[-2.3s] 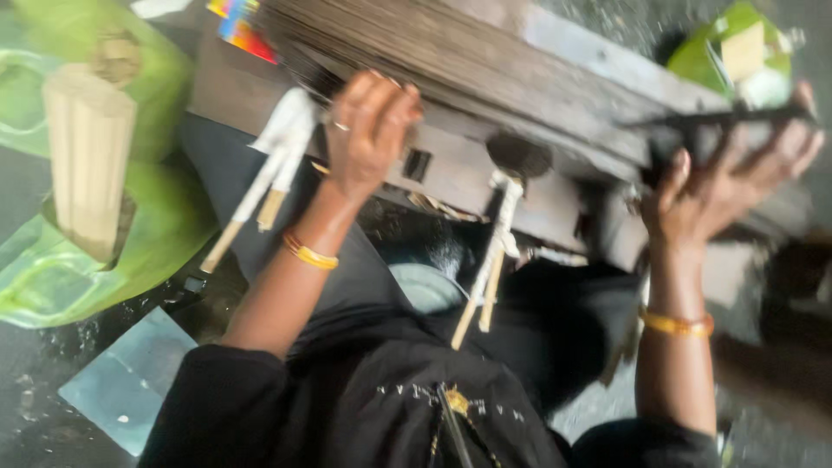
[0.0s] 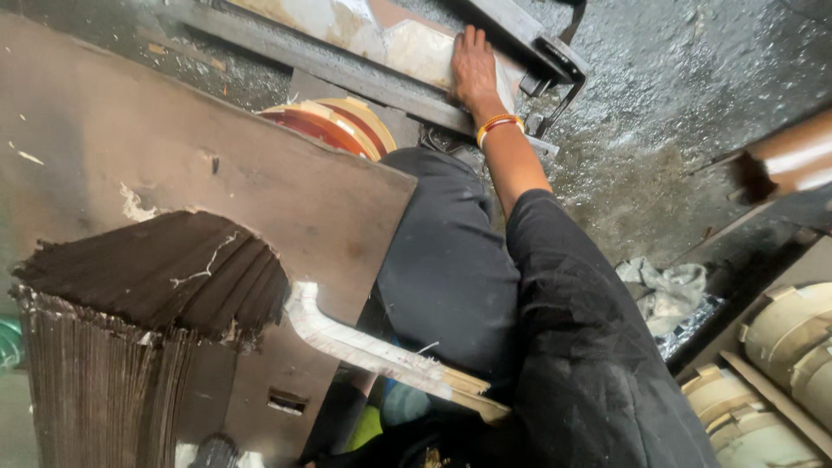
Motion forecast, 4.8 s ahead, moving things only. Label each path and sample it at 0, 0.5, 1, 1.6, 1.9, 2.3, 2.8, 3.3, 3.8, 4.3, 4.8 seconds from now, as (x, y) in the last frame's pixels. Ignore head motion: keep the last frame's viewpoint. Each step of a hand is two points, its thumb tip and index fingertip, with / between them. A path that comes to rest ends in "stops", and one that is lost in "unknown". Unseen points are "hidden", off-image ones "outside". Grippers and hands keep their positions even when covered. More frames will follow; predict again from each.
stained notched metal plate: (383, 32) (383, 32) (383, 32) (375, 31) (371, 30) (374, 29) (666, 183) outside outside (359, 457) outside
right hand: (450, 86)/(457, 16) (442, 94)/(456, 15) (447, 82)/(454, 19) (441, 81)/outside (431, 99)/(447, 11) (429, 102)/(460, 26) (653, 309)/(770, 258) outside outside (458, 451)/(320, 429) (442, 454)/(309, 425)

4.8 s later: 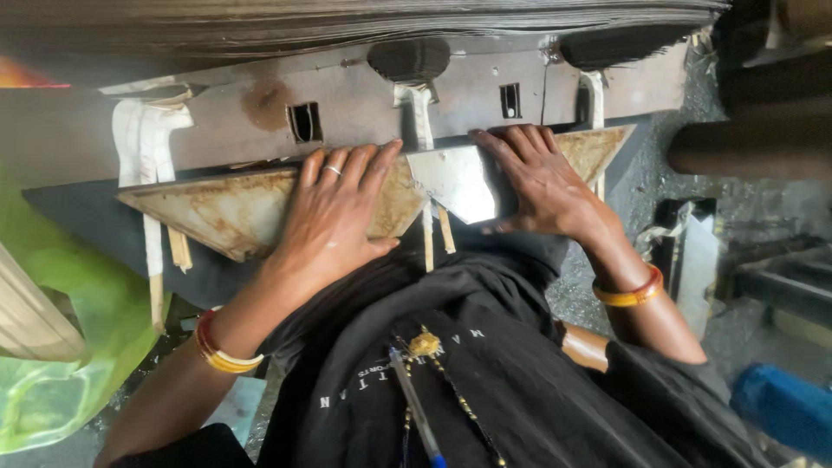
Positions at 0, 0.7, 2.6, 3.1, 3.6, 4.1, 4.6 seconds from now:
thin dark translucent strip: hidden hidden (504, 60) (488, 65) (478, 61) (493, 58) (491, 49)
left hand: (396, 243)/(392, 136) (414, 220)/(387, 141) (455, 66)/(460, 33) (450, 84)/(446, 58) (455, 76)/(463, 33) (444, 80)/(457, 26) (475, 61)/(480, 14)
right hand: (495, 238)/(476, 129) (441, 212)/(459, 135) unknown

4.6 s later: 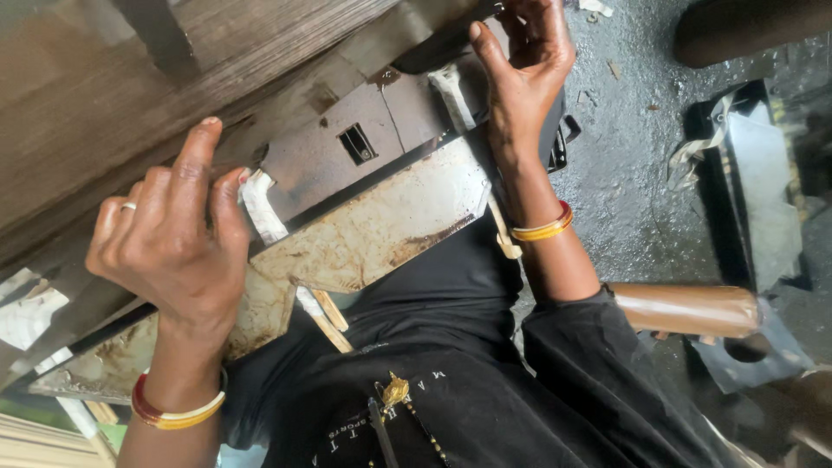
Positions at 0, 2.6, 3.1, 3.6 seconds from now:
thin dark translucent strip: (270, 130) (189, 175) (249, 159) (246, 160)
left hand: (243, 161)/(205, 125) (160, 182)/(122, 175) (144, 176)/(125, 178) (107, 186)/(126, 189)

